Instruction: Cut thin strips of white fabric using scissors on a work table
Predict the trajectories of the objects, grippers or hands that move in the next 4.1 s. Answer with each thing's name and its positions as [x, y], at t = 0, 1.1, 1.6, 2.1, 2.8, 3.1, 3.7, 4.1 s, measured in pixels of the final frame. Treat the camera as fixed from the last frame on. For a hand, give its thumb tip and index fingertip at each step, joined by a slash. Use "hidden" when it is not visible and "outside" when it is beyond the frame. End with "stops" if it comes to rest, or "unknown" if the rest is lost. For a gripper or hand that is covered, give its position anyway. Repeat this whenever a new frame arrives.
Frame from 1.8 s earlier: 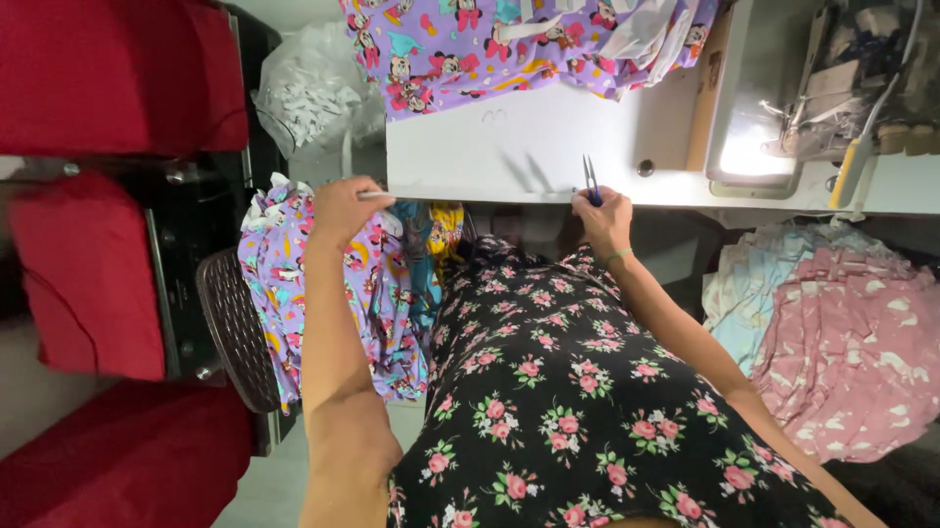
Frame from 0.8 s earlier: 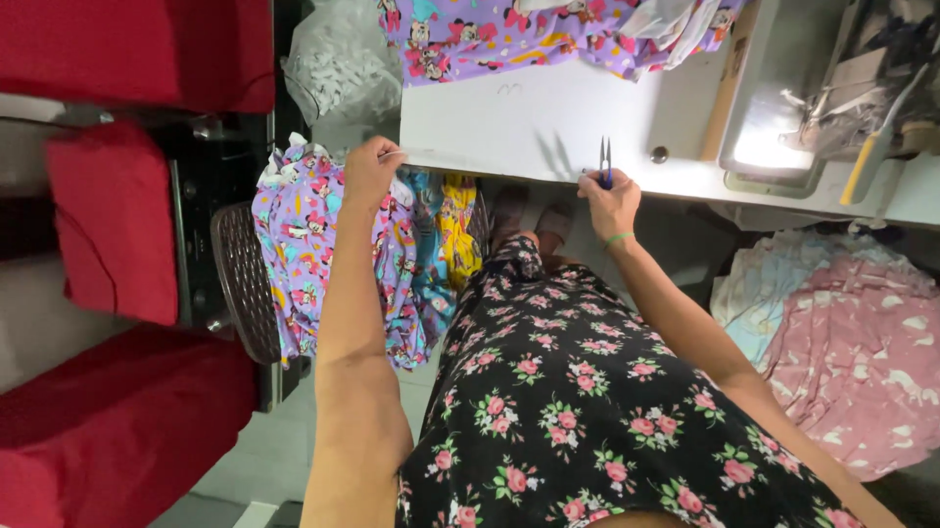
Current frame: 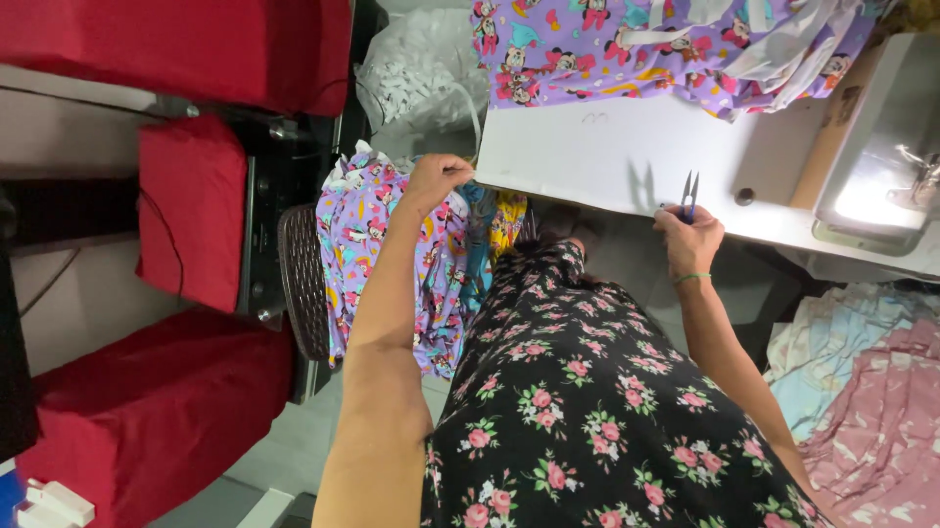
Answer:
blue-handled thread snips: [689, 201] [681, 190] [596, 200] [586, 192] [682, 215] [693, 215] [682, 203] [681, 200]
long white fabric strip: [564, 197] [577, 144] [581, 165] [565, 167] [580, 201] [618, 246] [560, 189] [558, 191]
left hand: [474, 178]/[475, 173] [572, 153]/[574, 147] [581, 174]/[576, 170] [568, 178]/[564, 172] [515, 196]/[506, 195] [612, 282]/[616, 286] [482, 176]/[477, 175] [475, 176]/[472, 177]
right hand: [658, 216]/[663, 211] [696, 173]/[666, 175] [598, 180]/[584, 211] [585, 175]/[581, 209] [664, 215]/[660, 221] [657, 226]/[656, 230] [655, 213]/[657, 214] [655, 211]/[655, 211]

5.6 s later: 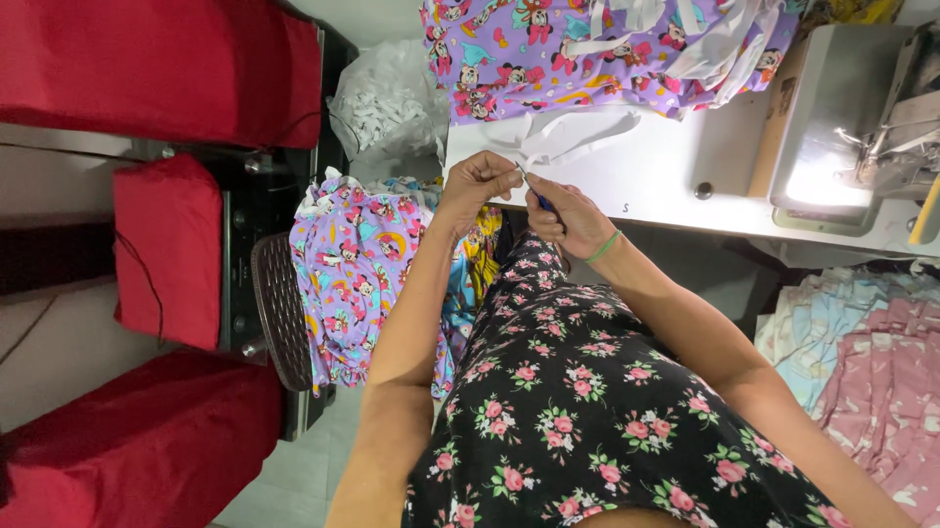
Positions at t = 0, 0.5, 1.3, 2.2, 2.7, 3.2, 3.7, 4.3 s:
blue-handled thread snips: [536, 192] [580, 195] [646, 209] [681, 170] [565, 211] [543, 199] [598, 151] [602, 209]
long white fabric strip: [519, 167] [540, 210] [531, 207] [550, 161] [533, 160] [518, 170] [356, 141] [560, 216]
left hand: [522, 177]/[516, 168] [549, 201]/[549, 193] [454, 204]/[448, 200] [462, 178]/[461, 174] [530, 172]/[529, 162] [522, 174]/[513, 167] [361, 125]/[301, 113] [571, 213]/[569, 192]
right hand: [528, 176]/[528, 205] [553, 210]/[561, 205] [620, 220]/[622, 222] [652, 176]/[657, 181] [558, 192]/[552, 212] [535, 180]/[533, 205] [583, 165]/[567, 175] [568, 220]/[577, 210]

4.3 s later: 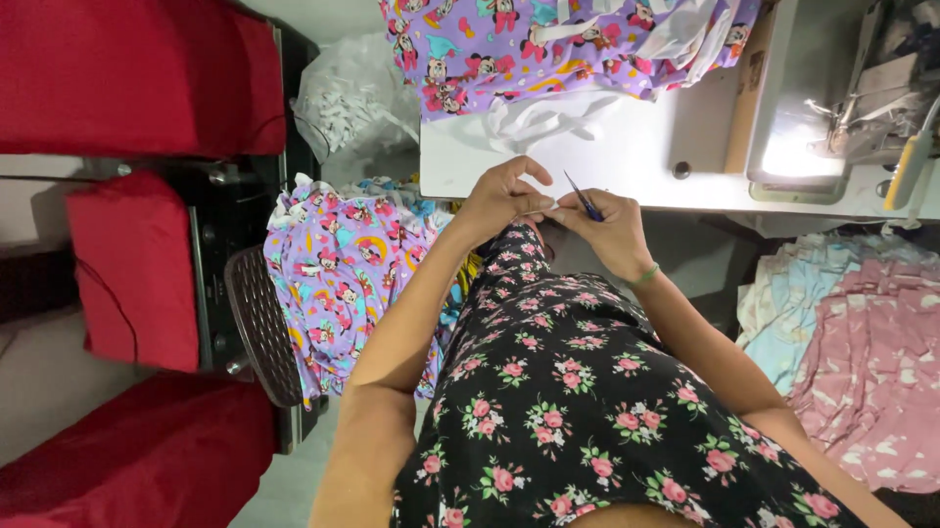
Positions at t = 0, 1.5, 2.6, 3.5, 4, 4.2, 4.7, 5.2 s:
blue-handled thread snips: [583, 199] [625, 185] [526, 199] [536, 208] [528, 185] [538, 179] [621, 184] [626, 187]
long white fabric strip: [540, 210] [512, 196] [502, 172] [499, 177] [492, 182] [500, 190] [519, 192] [520, 194]
left hand: [552, 205]/[547, 184] [421, 191]/[420, 189] [505, 175]/[498, 166] [497, 175]/[492, 160] [493, 179]/[486, 163] [503, 185]/[497, 167] [440, 198]/[441, 196] [446, 195]/[435, 193]
right hand: [550, 213]/[557, 203] [603, 200]/[608, 203] [517, 179]/[516, 208] [532, 191]/[522, 220] [525, 171]/[518, 203] [508, 199]/[518, 187] [600, 194]/[602, 197] [604, 196]/[607, 200]

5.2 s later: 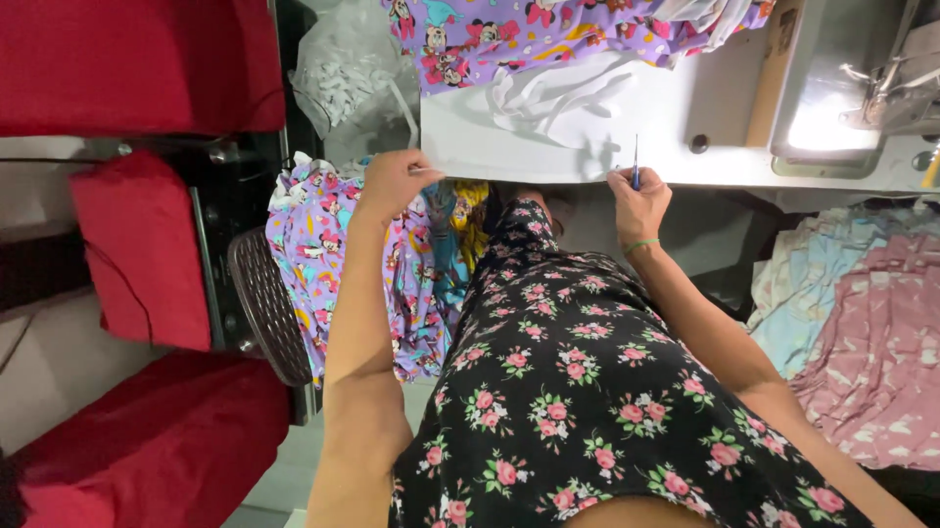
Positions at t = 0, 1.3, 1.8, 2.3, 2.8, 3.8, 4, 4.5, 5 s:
blue-handled thread snips: [636, 166] [540, 181] [526, 175] [550, 163] [647, 163] [666, 138] [633, 146] [532, 173] [527, 162]
long white fabric strip: [523, 175] [504, 132] [497, 143] [504, 171] [518, 172] [524, 150] [473, 124] [504, 132] [490, 145]
left hand: [445, 177]/[433, 175] [500, 143]/[498, 134] [501, 151]/[494, 138] [512, 163]/[512, 156] [420, 169]/[420, 168] [412, 164]/[415, 158] [463, 135]/[465, 125] [503, 141]/[499, 130] [495, 147]/[486, 137]
right hand: [612, 175]/[615, 180] [532, 161]/[524, 186] [513, 153]/[511, 182] [504, 180]/[511, 171] [623, 170]/[625, 176] [641, 141]/[648, 146] [659, 71]/[665, 102] [525, 152]/[514, 185] [522, 148]/[520, 180]

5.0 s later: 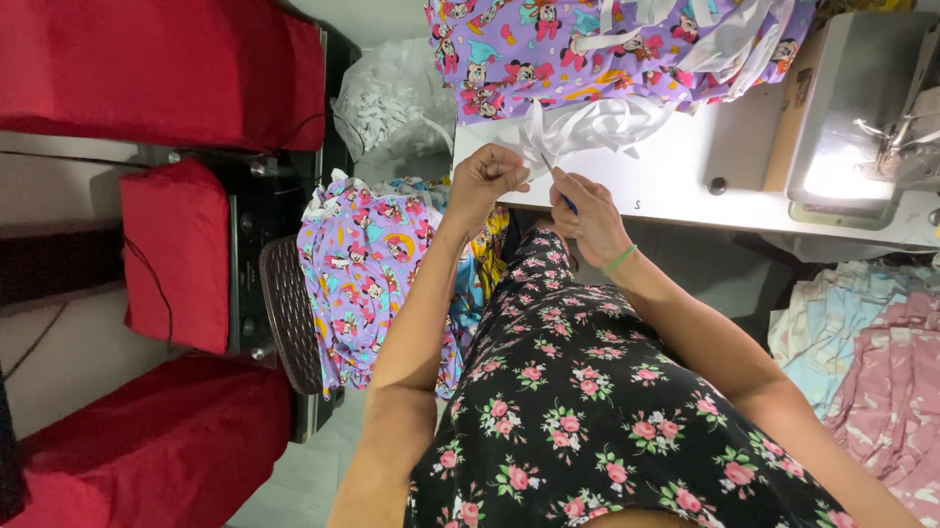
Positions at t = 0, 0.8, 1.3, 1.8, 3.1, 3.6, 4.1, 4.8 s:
blue-handled thread snips: [558, 185] [661, 205] [658, 199] [698, 155] hidden [728, 185] [660, 209] [660, 205]
long white fabric strip: [524, 169] [548, 198] [539, 198] [560, 158] [534, 193] [580, 203] [551, 200] [544, 201]
left hand: [529, 171]/[521, 162] [462, 191]/[457, 186] [451, 193]/[449, 188] [462, 181]/[462, 172] [533, 180]/[523, 167] [477, 212]/[476, 206] [470, 190]/[463, 187] [452, 192]/[452, 179]
right hand: [555, 172]/[551, 201] [639, 213]/[639, 213] [633, 210]/[638, 210] [667, 160]/[674, 167] [538, 197]/[545, 194] [690, 206]/[700, 204] [639, 216]/[639, 219] [634, 213]/[638, 218]

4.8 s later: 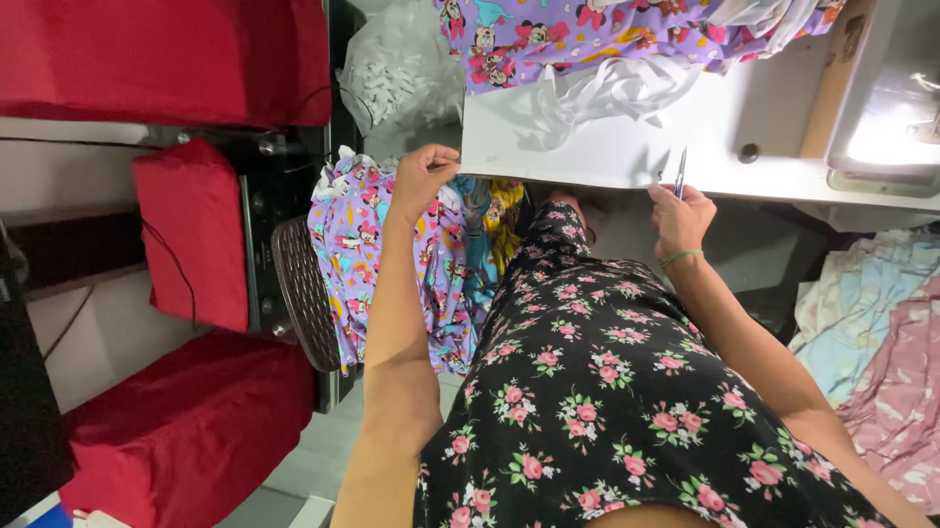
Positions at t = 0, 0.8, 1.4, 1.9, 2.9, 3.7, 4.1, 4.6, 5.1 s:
blue-handled thread snips: [680, 177] [583, 179] [593, 174] [600, 170] [698, 169] [685, 168] [700, 152] [589, 171] [571, 162]
long white fabric strip: [555, 176] [543, 132] [542, 137] [569, 153] [583, 179] [554, 167] [560, 152] [556, 130] [548, 138]
left hand: [457, 169]/[457, 154] [552, 145]/[541, 119] [556, 150]/[543, 126] [578, 172]/[574, 143] [506, 187]/[485, 193] [459, 159]/[456, 153] [461, 156]/[463, 152] [549, 137]/[547, 133] [552, 141]/[550, 137]
right hand: [652, 187]/[656, 192] [581, 159]/[569, 186] [574, 153]/[579, 180] [577, 173]/[586, 159] [675, 181]/[676, 178] [658, 178]/[666, 179] [666, 162]/[675, 165] [589, 149]/[575, 176] [565, 143]/[563, 176]

